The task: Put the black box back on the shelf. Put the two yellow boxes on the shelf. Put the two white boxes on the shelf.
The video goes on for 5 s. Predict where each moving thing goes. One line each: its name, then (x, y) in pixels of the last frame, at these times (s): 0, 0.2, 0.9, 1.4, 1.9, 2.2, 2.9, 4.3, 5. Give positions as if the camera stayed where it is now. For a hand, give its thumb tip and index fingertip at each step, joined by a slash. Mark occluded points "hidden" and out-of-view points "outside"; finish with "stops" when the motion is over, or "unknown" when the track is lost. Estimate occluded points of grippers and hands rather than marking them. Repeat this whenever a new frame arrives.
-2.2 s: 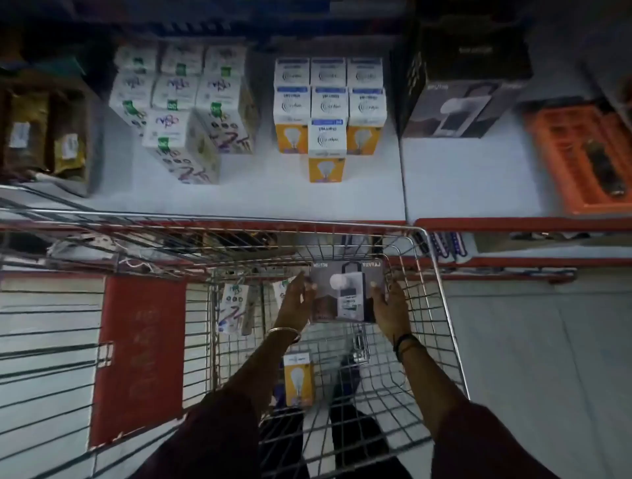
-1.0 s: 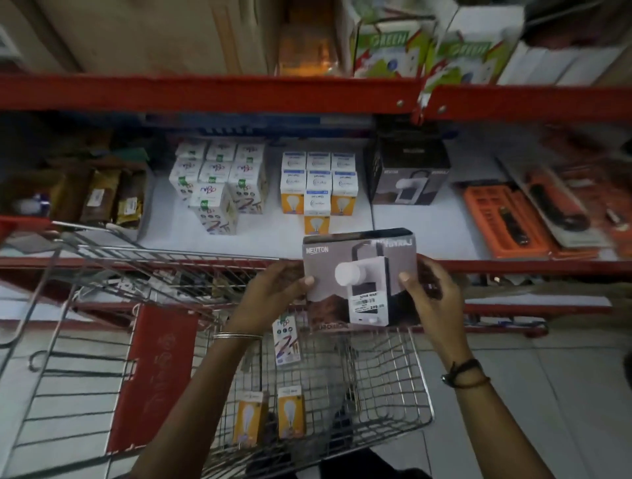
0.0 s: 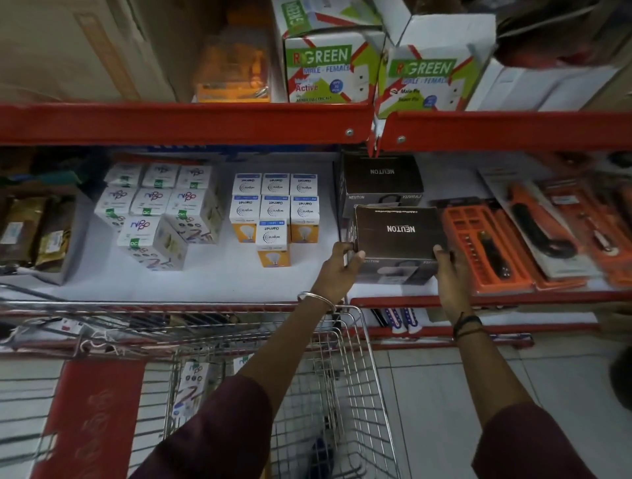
yellow bulb box: outside outside outside outside (186, 460) (181, 404) (222, 253) (215, 251) (215, 251)
yellow bulb box: (252, 466) (252, 466) (252, 466) (249, 472) (248, 451) (252, 395) (305, 253) stops
white Nippo box: (192, 389) (192, 389) (192, 389) (192, 389) (192, 389) (192, 389) (192, 389) (198, 398) (155, 376)
white Nippo box: (242, 364) (242, 364) (242, 364) (242, 364) (242, 364) (242, 364) (242, 364) (245, 387) (204, 368)
left hand: (362, 252)/(355, 250) (354, 266)/(346, 253) (216, 442)/(213, 421) (198, 475)/(206, 432) (184, 469)/(194, 423) (176, 418)/(185, 366) (220, 272)/(225, 233) (215, 365)/(198, 346) (159, 378)/(150, 351)
right hand: (435, 248)/(432, 245) (433, 253)/(445, 247) (242, 439)/(255, 411) (243, 462)/(252, 428) (244, 457)/(247, 413) (251, 411)/(251, 364) (300, 273)/(301, 231) (224, 369)/(254, 343) (197, 370)/(224, 340)

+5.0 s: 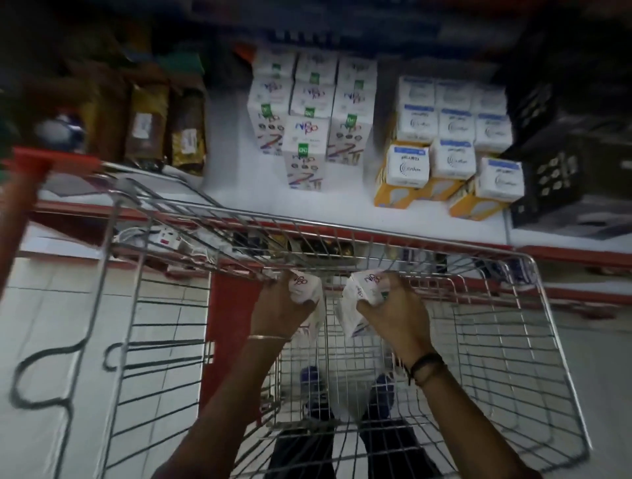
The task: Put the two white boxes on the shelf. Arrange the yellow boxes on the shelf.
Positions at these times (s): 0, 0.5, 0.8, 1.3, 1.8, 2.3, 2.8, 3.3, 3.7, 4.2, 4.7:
white Nippo box: (304, 301) (245, 182) (234, 140) (251, 144) (249, 153) (259, 146) (264, 144) stops
white Nippo box: (362, 300) (386, 181) (362, 159) (352, 168) (354, 172) (348, 162) (347, 155) stops
left hand: (315, 303)/(297, 275) (264, 189)/(224, 161) (259, 156)/(226, 132) (278, 154)/(238, 133) (213, 146)/(253, 143) (230, 137)/(265, 142) (239, 137)/(271, 146) (237, 136)/(272, 153) (231, 142)/(260, 166) (395, 181)/(395, 190) (410, 176)/(415, 176)
right hand: (359, 301)/(378, 274) (371, 187)/(418, 162) (343, 159)/(392, 140) (326, 169)/(374, 150) (381, 168)/(358, 172) (357, 157)/(346, 160) (352, 152)/(343, 154) (351, 148)/(340, 153) (354, 153)/(344, 161) (530, 194)/(495, 212) (499, 178)/(482, 194)

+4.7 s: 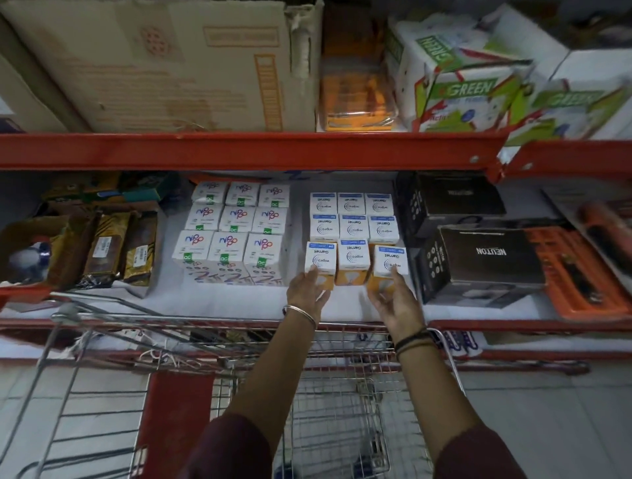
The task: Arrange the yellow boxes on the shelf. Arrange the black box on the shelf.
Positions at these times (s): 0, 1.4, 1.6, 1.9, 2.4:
black Neuton box: (481, 266) (470, 263) (462, 254) (460, 252) (458, 249)
left hand: (318, 270)/(323, 270) (464, 275)/(454, 273) (453, 270)/(453, 266) (450, 267)/(431, 255) (465, 292)/(466, 253)
right hand: (388, 267)/(382, 278) (528, 274)/(518, 275) (517, 268)/(518, 271) (515, 265)/(536, 266) (486, 274)/(492, 246)

